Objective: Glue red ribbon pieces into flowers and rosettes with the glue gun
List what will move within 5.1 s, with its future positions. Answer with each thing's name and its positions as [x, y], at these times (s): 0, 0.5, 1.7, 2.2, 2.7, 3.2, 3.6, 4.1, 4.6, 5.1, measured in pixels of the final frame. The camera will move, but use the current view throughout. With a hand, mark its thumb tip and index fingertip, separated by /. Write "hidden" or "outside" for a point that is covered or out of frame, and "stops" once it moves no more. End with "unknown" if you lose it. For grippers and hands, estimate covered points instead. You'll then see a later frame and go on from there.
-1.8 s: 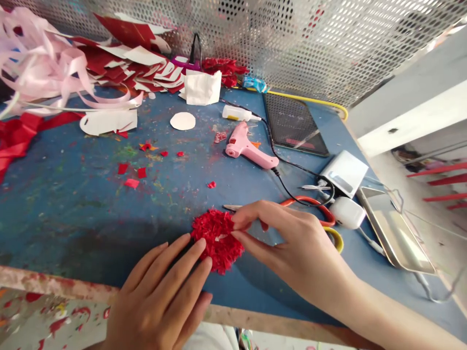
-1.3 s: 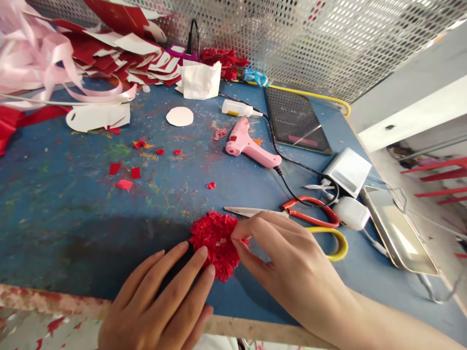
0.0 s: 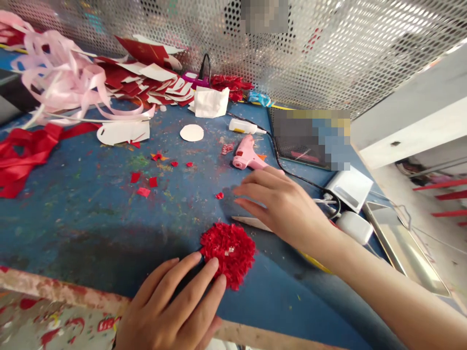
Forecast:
small red ribbon piece: [220, 196] [235, 219] hidden hidden hidden hidden hidden hidden hidden hidden
small red ribbon piece: [174, 164] [174, 164] [174, 164] [172, 161] [210, 205] hidden hidden hidden hidden hidden
left hand: [214, 301]/[225, 277] [217, 301]/[226, 274] [220, 304]/[228, 271] [222, 304]/[229, 268] [221, 304]/[230, 270] [221, 310]/[229, 274] stops
right hand: [240, 198]/[235, 198] [240, 214]/[241, 220] [252, 232]/[241, 230] [180, 160]/[180, 163] [219, 202]/[217, 211] [244, 253]/[248, 262] [241, 246]/[242, 251] [207, 169]/[205, 169] [202, 168]/[200, 174] [245, 253]/[251, 264]

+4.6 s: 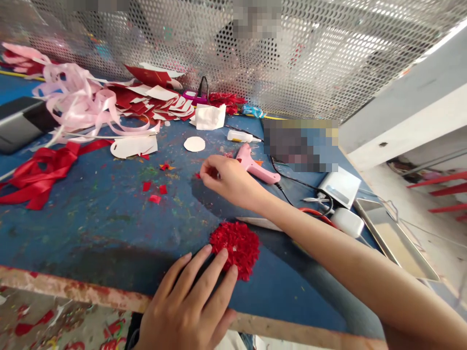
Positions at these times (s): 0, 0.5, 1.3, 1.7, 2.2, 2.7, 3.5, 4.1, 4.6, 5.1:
red ribbon rosette: [235, 249] [235, 249] [235, 249] [235, 249] [235, 249] [235, 249] [235, 249] [235, 249] [235, 260] [213, 240]
folded red ribbon piece: [165, 166] [165, 166] [165, 166] [163, 166] [205, 189] [236, 251] hidden hidden hidden hidden
left hand: [234, 301]/[237, 268] [233, 302]/[237, 268] [233, 301]/[236, 267] [233, 299]/[236, 265] [233, 303]/[236, 266] [232, 303]/[236, 269] [232, 302]/[236, 269] [228, 305]/[236, 271] [225, 289]/[217, 242] [169, 228]/[206, 191]
right hand: [207, 175]/[205, 180] [250, 247]/[256, 258] [245, 217]/[244, 227] [171, 169]/[165, 167] [209, 190]/[209, 192] [245, 249]/[238, 252] [265, 258]/[239, 254] [278, 247]/[250, 244] [254, 275]/[244, 238] [287, 284]/[251, 221]

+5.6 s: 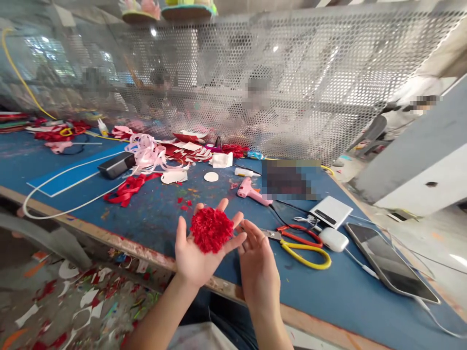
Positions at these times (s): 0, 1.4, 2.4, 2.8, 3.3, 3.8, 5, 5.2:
red ribbon rosette: [212, 229] [228, 269] [217, 254] [212, 240] [204, 235] [205, 238] [216, 247] [215, 247]
left hand: [182, 213]/[202, 201] [196, 233]/[239, 226] [188, 219]/[224, 213] [189, 215]/[216, 207] [184, 216]/[202, 207] [184, 217]/[205, 212] [197, 220]/[223, 222] [196, 219]/[220, 222]
right hand: [267, 233]/[249, 222] [268, 221]/[263, 231] [273, 239]/[260, 240] [255, 246]/[255, 245] [253, 249]/[253, 273] [256, 249]/[250, 255] [255, 250]/[253, 259] [281, 251]/[276, 262]

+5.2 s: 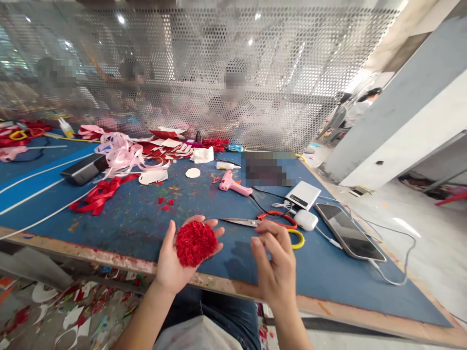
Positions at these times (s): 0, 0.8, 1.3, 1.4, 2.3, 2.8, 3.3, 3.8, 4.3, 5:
red ribbon rosette: [196, 243] [195, 246] [193, 241] [192, 239] [193, 220] [197, 223] [198, 223] [202, 227] [197, 229] [195, 222]
scissors with red and yellow handles: [257, 224] [257, 224] [257, 224] [257, 224] [245, 219] [244, 225] [244, 225] [242, 226] [245, 229] [246, 228]
left hand: [175, 218]/[199, 217] [176, 221]/[198, 220] [176, 219]/[195, 211] [175, 218]/[192, 208] [176, 203]/[186, 200] [179, 208]/[190, 204] [180, 208]/[191, 205] [182, 208]/[196, 207] [179, 211]/[193, 198] [171, 208]/[186, 200]
right hand: [258, 237]/[255, 248] [325, 215]/[321, 215] [320, 210]/[319, 201] [301, 222]/[291, 211] [240, 225]/[251, 218] [246, 225]/[258, 227] [244, 226]/[257, 228] [233, 243]/[247, 222] [245, 231]/[255, 225] [241, 233]/[253, 225]

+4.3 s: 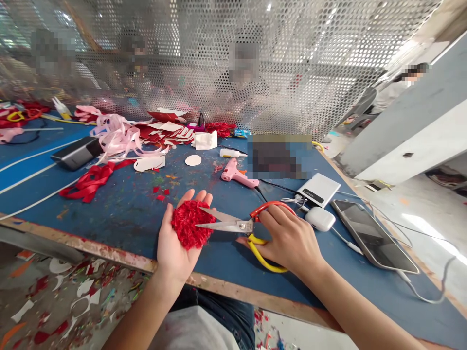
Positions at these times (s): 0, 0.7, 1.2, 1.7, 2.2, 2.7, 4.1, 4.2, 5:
red ribbon rosette: [193, 224] [190, 216] [207, 219] [209, 221] [192, 214] [187, 220] [170, 209] [170, 209] [176, 213]
scissors with red and yellow handles: [248, 227] [249, 225] [246, 236] [248, 237] [251, 214] [244, 237] [252, 211] [257, 215] [270, 195]
tiny red ribbon scrap: hidden hidden hidden hidden hidden hidden [214, 201] [210, 220] [212, 219]
left hand: [173, 203]/[189, 189] [163, 199]/[179, 192] [185, 203]/[195, 205] [188, 205]/[199, 207] [164, 198]/[185, 194] [146, 211]/[179, 197] [144, 196]/[159, 181] [144, 197]/[162, 182] [129, 206]/[170, 182]
right hand: [247, 229]/[260, 222] [243, 231]/[257, 222] [246, 235]/[257, 228] [250, 232]/[265, 234] [249, 219]/[263, 213] [241, 238]/[255, 231] [259, 213]/[263, 205] [273, 207]/[270, 207] [266, 208]/[277, 213]

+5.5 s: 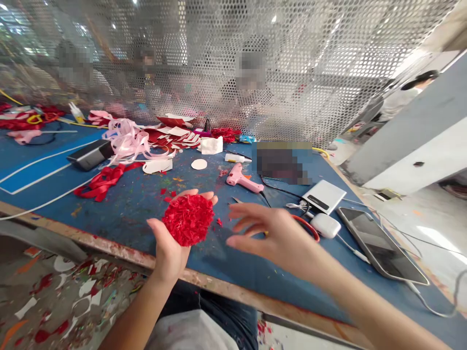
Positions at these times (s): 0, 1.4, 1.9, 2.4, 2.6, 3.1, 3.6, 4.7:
red ribbon rosette: [188, 220] [178, 215] [108, 200] [54, 204] [124, 212] [172, 222] [179, 238] [191, 227]
scissors with red and yellow handles: [263, 222] [263, 222] [263, 222] [263, 222] [263, 222] [263, 208] [237, 230] [238, 230]
left hand: [142, 209]/[183, 189] [139, 201]/[180, 190] [54, 190]/[117, 175] outside/[76, 175] [90, 193]/[134, 184] [155, 200]/[183, 194] [142, 207]/[198, 213] [173, 209]/[205, 215]
right hand: [231, 236]/[229, 215] [219, 205]/[220, 212] [170, 251]/[191, 216] [103, 270]/[116, 267] [211, 224]/[199, 216] [266, 218]/[276, 216] [234, 237]/[250, 230] [230, 242]/[250, 238]

